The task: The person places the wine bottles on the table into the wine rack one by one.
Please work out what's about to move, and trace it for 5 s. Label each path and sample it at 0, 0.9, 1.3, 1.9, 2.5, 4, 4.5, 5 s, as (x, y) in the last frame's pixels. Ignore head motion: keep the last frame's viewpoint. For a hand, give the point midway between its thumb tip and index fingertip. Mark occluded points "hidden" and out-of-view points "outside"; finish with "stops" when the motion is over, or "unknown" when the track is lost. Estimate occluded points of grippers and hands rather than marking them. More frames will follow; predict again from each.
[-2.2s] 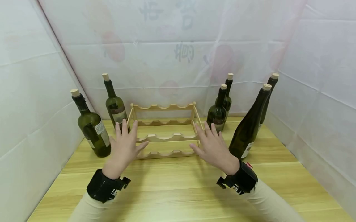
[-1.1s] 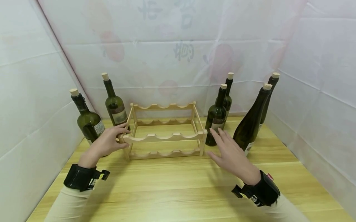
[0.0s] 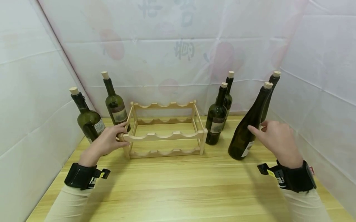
tall tapered dark green wine bottle: (248, 127) (248, 127) (248, 127) (239, 133) (222, 143) (186, 168) (184, 168) (181, 169)
right hand: (260, 129) (253, 126) (252, 130) (241, 136) (224, 154) (189, 170) (188, 169) (184, 169)

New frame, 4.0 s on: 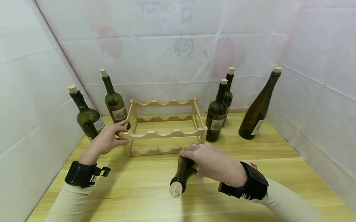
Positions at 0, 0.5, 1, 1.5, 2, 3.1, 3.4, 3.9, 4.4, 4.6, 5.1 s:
tall tapered dark green wine bottle: (185, 166) (184, 166) (181, 167) (180, 162) (184, 153) (187, 137) (187, 137) (187, 137) (186, 137) (186, 136) (185, 133)
right hand: (189, 168) (188, 167) (184, 167) (183, 157) (186, 151) (193, 150) (195, 150) (193, 162) (189, 161) stops

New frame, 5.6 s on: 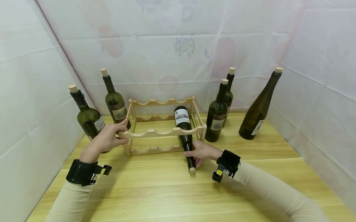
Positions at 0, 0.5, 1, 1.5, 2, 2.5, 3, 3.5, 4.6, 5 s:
right hand: (191, 158) (192, 157) (192, 159) (192, 160) (193, 159) (202, 151) (228, 133) (262, 122) (263, 107) (257, 113)

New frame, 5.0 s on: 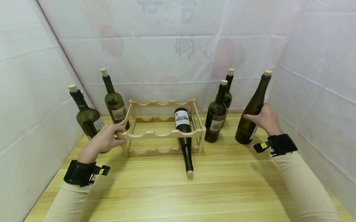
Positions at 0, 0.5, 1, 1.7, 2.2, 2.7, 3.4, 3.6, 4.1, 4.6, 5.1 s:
tall tapered olive green wine bottle: (252, 113) (250, 115) (245, 119) (230, 130) (215, 144) (190, 156) (165, 178) (161, 182) (159, 179) (155, 177) (155, 170)
right hand: (256, 114) (255, 115) (248, 118) (230, 135) (216, 149) (198, 165) (167, 176) (164, 182) (161, 182) (157, 180) (157, 173)

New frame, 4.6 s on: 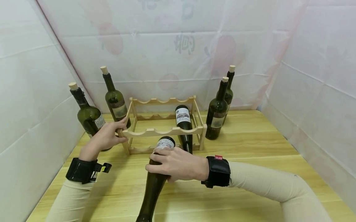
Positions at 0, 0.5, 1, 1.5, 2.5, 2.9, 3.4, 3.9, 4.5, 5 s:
tall tapered olive green wine bottle: (156, 175) (157, 167) (161, 159) (162, 155) (164, 152) (166, 150) (164, 138) stops
right hand: (159, 177) (158, 170) (161, 157) (163, 156) (165, 153) (165, 150) (168, 149) (175, 159) (169, 162) (165, 162)

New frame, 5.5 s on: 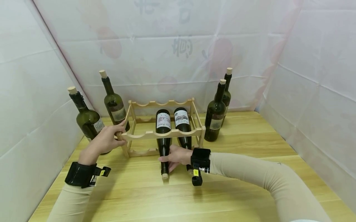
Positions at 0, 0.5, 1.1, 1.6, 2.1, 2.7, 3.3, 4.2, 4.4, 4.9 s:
right hand: (163, 163) (167, 162) (166, 162) (170, 161) (175, 168) (201, 132) (229, 107) (218, 106) (218, 105) (216, 107)

